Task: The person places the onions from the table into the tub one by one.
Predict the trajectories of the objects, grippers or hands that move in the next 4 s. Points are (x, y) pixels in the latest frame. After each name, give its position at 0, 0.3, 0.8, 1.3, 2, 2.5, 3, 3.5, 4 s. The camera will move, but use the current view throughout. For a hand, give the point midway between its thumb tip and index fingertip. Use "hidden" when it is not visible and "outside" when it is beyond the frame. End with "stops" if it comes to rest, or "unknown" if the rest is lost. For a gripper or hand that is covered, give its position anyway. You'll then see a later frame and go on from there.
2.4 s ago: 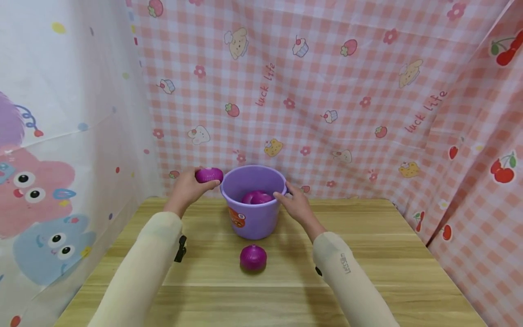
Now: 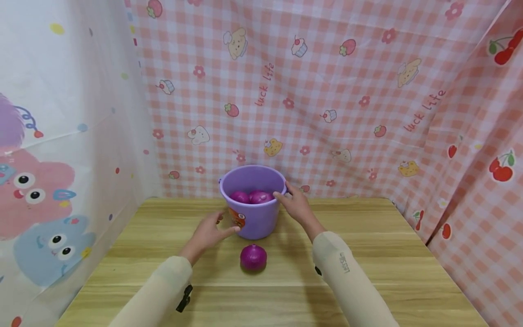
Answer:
purple onion: (253, 258) (253, 258) (254, 258) (253, 257) (251, 248) (249, 228) (250, 211) (241, 183) (236, 171)
left hand: (233, 216) (242, 227) (251, 244) (254, 252) (251, 243) (251, 225) (249, 208) (242, 181) (240, 172)

